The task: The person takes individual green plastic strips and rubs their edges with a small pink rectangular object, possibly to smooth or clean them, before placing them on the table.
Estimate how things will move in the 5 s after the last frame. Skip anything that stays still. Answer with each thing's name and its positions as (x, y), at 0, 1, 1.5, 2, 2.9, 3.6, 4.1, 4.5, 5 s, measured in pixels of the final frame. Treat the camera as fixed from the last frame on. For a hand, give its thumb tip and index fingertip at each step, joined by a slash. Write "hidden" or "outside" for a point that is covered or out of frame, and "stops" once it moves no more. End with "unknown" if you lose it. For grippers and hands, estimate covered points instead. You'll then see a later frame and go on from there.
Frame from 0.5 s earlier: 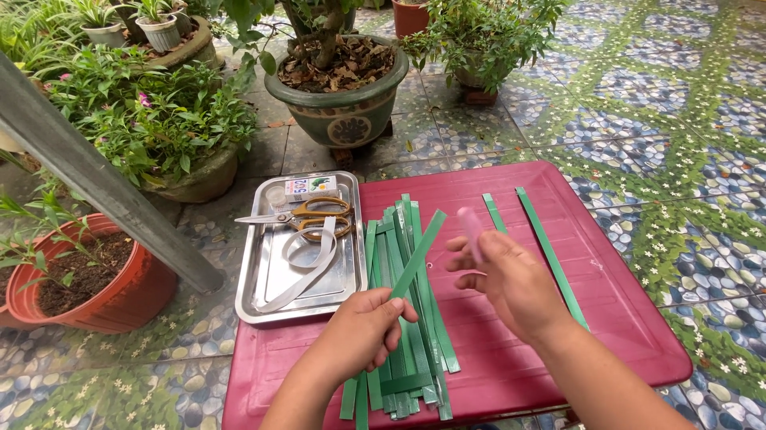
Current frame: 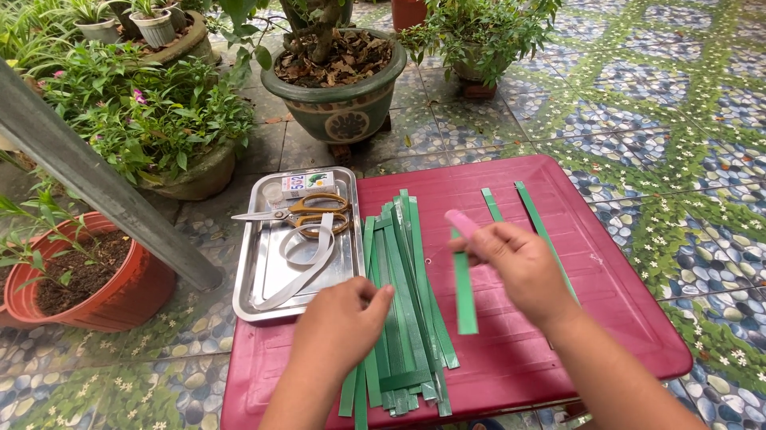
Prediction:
small pink rectangular block: (464, 226) (479, 231) (466, 243) (433, 253) (406, 280) (458, 234) (417, 268) (493, 214) (436, 246)
green plastic strip: (463, 282) (532, 277) stops
green plastic strip: hidden (363, 313) (369, 305) (381, 283) (404, 282) (399, 291) (402, 286) (388, 280) (408, 295)
left hand: (391, 289)/(379, 308) (352, 323)/(345, 334) (361, 330)/(358, 318) (368, 299)/(370, 292) (388, 298)/(396, 312) (384, 304)/(384, 325) (387, 300)/(385, 321) (385, 297)/(393, 304) (402, 309)/(409, 339)
right hand: (473, 236)/(454, 224) (487, 235)/(500, 257) (467, 244)/(483, 269) (438, 261)/(448, 286) (412, 283)/(436, 308) (448, 232)/(470, 264) (416, 272)/(453, 297) (504, 216)/(491, 237) (434, 249)/(441, 270)

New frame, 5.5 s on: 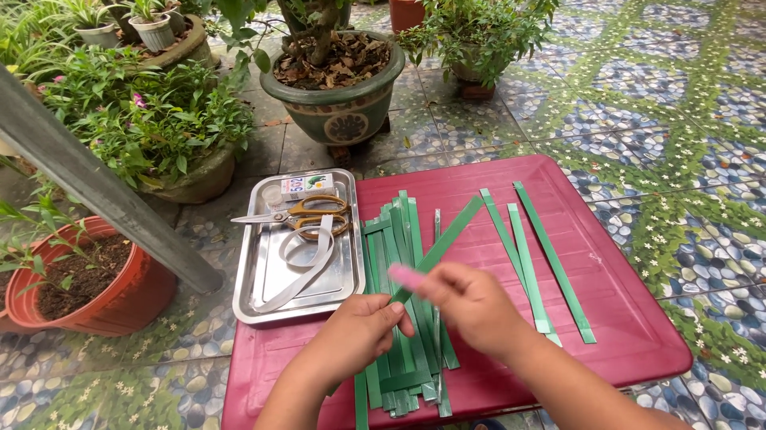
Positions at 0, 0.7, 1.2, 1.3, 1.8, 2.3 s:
small pink rectangular block: (408, 278) (404, 295) (420, 275) (406, 289) (491, 214) (500, 214)
green plastic strip: (407, 290) (409, 289) (405, 292) (411, 286) (411, 299) (399, 275)
left hand: (400, 307)/(407, 334) (403, 306)/(407, 334) (398, 306)/(406, 334) (404, 307)/(409, 334) (399, 317)/(410, 344) (349, 280)/(395, 268)
right hand: (411, 284)/(437, 306) (414, 297)/(440, 315) (430, 278)/(458, 301) (418, 290)/(435, 310) (506, 212)/(487, 240) (515, 217)/(494, 237)

